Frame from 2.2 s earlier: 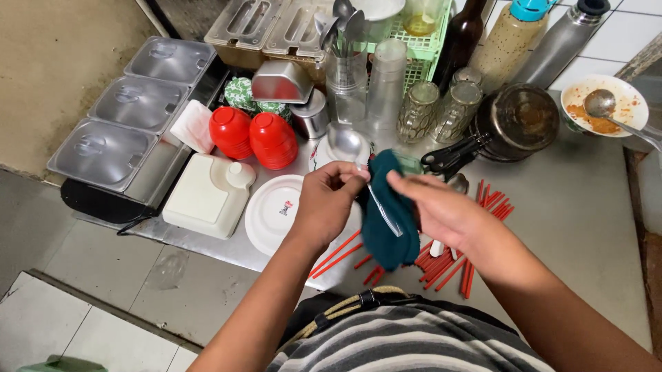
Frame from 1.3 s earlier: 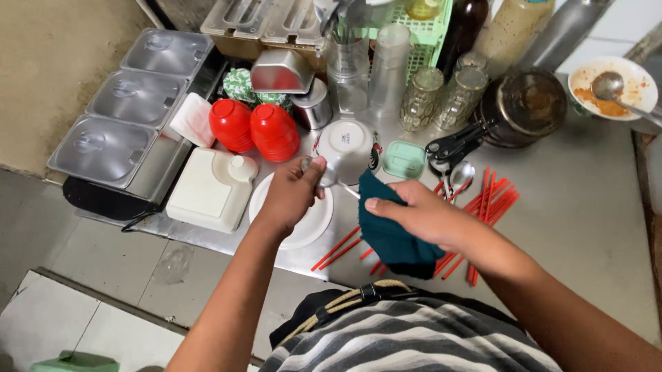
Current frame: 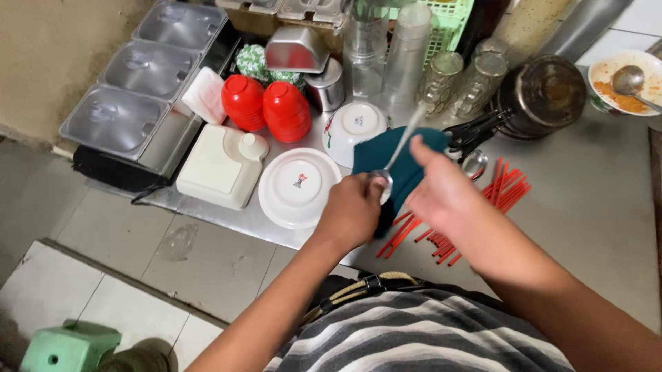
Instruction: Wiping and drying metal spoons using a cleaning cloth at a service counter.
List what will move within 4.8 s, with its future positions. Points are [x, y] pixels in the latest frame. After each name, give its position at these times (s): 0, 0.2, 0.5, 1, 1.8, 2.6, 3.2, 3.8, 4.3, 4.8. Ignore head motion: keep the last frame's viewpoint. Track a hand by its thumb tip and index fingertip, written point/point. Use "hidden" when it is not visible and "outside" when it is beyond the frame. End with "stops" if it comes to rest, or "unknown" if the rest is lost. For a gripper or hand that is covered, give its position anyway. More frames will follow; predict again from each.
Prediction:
dark teal cleaning cloth: [391, 165] [404, 162] [435, 162] [394, 186] [406, 101] [398, 31] [415, 228] [510, 250] [528, 222] [518, 226]
metal spoon: [397, 153] [404, 158] [418, 149] [386, 118] [333, 66] outside hidden hidden hidden hidden
left hand: [379, 181]/[373, 194] [385, 193]/[381, 217] [390, 172]/[392, 193] [369, 177]/[381, 197] [313, 32]/[307, 53] outside [391, 177]/[386, 176] [466, 194]/[439, 193] [455, 205]/[444, 198] [449, 187]/[439, 184]
right hand: [411, 138]/[389, 147] [434, 137]/[415, 138] [452, 136]/[434, 133] [410, 212]/[386, 165] [381, 65]/[391, 50] outside [448, 211]/[429, 208] [533, 241]/[520, 234] [544, 211]/[530, 205] [541, 215]/[528, 210]

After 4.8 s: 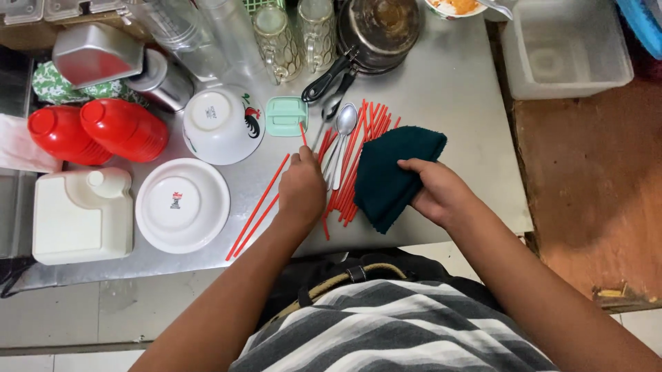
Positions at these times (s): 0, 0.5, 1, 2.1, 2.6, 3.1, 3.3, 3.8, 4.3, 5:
dark teal cleaning cloth: [389, 176] [304, 132] [216, 160] [243, 196] [222, 203] [209, 213] [196, 193] [210, 223] [249, 234] [320, 146]
metal spoon: [319, 139] [284, 144] [204, 197] [213, 214] [204, 229] [188, 228] [191, 222] [171, 178] [198, 194] [283, 199]
left hand: [316, 161]/[308, 160] [272, 181]/[267, 211] [189, 224]/[190, 260] [188, 239]/[205, 252] [191, 251]/[204, 255] [177, 244]/[189, 250] [190, 236]/[196, 244] [148, 212]/[156, 208] [183, 180]/[186, 198] [227, 224]/[239, 212]
right hand: [403, 160]/[394, 156] [358, 95]/[292, 95] [218, 150]/[240, 121] [231, 164]/[233, 174] [210, 179]/[212, 189] [194, 185]/[199, 197] [196, 188]/[200, 181] [195, 200]/[199, 203] [215, 219]/[223, 223] [304, 110]/[304, 122]

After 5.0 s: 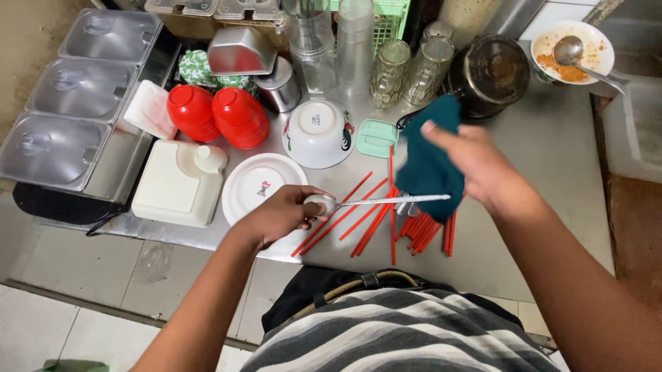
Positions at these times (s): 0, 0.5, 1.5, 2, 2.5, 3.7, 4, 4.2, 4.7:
dark teal cleaning cloth: [430, 160] [415, 141] [391, 155] [381, 187] [369, 212] [405, 146] [408, 150] [420, 156] [375, 159]
metal spoon: [378, 202] [367, 124] [430, 97] [378, 120] [339, 140] [375, 164] [385, 180] [349, 181] [303, 142]
left hand: [324, 210]/[333, 203] [325, 160]/[323, 154] [375, 183]/[375, 200] [352, 167]/[349, 177] [348, 137]/[356, 151] [346, 167]/[342, 181] [365, 196]/[359, 215] [325, 204]/[327, 219] [294, 179]/[306, 188]
right hand: [428, 125]/[419, 136] [456, 116]/[415, 123] [385, 154]/[380, 167] [377, 187]/[379, 194] [368, 222]/[358, 218] [406, 137]/[402, 138] [409, 137]/[422, 152] [438, 125]/[427, 134] [388, 142]/[378, 136]

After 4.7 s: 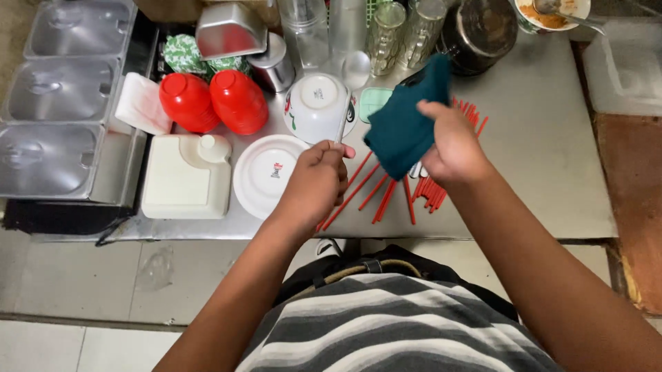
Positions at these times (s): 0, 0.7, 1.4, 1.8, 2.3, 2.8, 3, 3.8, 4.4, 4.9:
dark teal cleaning cloth: [408, 122] [358, 132] [315, 141] [343, 122] [346, 131] [326, 151] [342, 131] [352, 153] [333, 172] [341, 169]
metal spoon: [346, 109] [346, 128] [341, 108] [344, 160] [342, 166] [361, 105] [333, 173] [353, 186] [352, 125] [360, 115]
left hand: [340, 148]/[352, 157] [332, 163]/[340, 182] [326, 166]/[335, 176] [341, 171]/[352, 188] [340, 170]/[341, 193] [333, 184]/[341, 196] [330, 195]/[337, 205] [353, 197]/[354, 222] [347, 202]/[348, 223] [360, 211]/[370, 222]
right hand: [422, 102]/[408, 98] [370, 115]/[353, 124] [325, 149]/[334, 150] [357, 117]/[345, 124] [361, 125]/[342, 131] [338, 152]/[328, 158] [354, 127]/[339, 131] [364, 146]/[343, 154] [337, 179]/[333, 187] [346, 170]/[344, 191]

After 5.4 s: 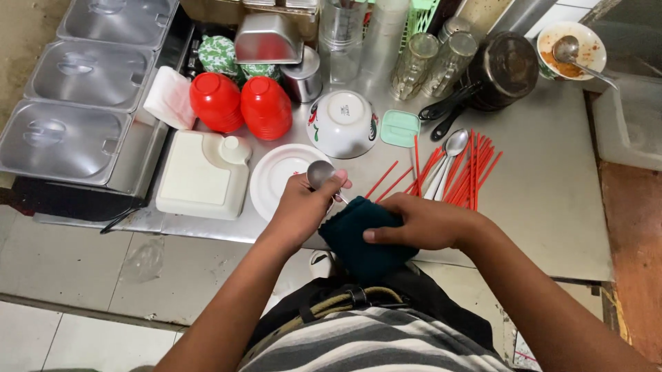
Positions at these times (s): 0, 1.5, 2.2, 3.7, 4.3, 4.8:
dark teal cleaning cloth: [364, 238] [537, 159] [473, 121] [455, 117] [459, 110] [467, 112]
metal spoon: [333, 190] [359, 106] [433, 110] [451, 151] [449, 140] [452, 142]
left hand: [344, 175]/[347, 190] [361, 125]/[368, 122] [427, 143]/[430, 145] [451, 160]/[457, 177] [448, 156]/[455, 160] [449, 160]/[453, 164]
right hand: [370, 236]/[376, 227] [563, 163]/[516, 136] [516, 84]/[464, 90] [462, 115]/[452, 112] [464, 102]/[452, 112] [476, 103]/[457, 110]

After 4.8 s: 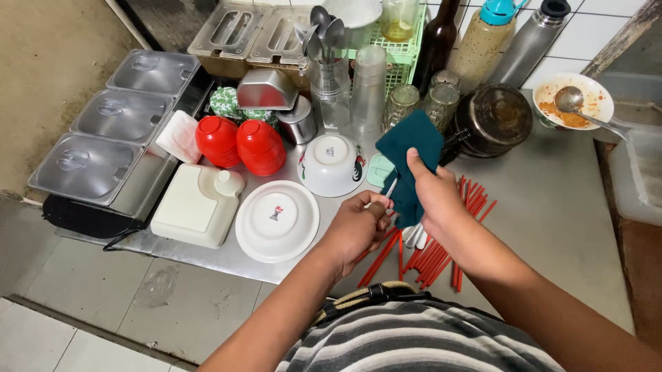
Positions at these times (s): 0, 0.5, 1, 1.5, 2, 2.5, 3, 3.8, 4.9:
dark teal cleaning cloth: [409, 160] [388, 177] [389, 191] [382, 187] [441, 177] [383, 4] [337, 13] [489, 190] [494, 231]
metal spoon: [392, 186] [354, 161] [336, 169] [334, 158] [308, 122] outside hidden hidden hidden
left hand: [384, 202]/[390, 206] [356, 164]/[360, 166] [331, 154]/[338, 154] [344, 162]/[350, 173] [299, 104]/[302, 115] outside [306, 25]/[300, 16] [380, 169]/[376, 169] [412, 213]/[404, 208]
right hand: [413, 151]/[402, 158] [391, 184]/[372, 177] [380, 191]/[372, 191] [372, 184]/[370, 193] [431, 179]/[424, 177] outside [330, 1]/[324, 3] [505, 160]/[481, 163] [507, 217]/[481, 215]

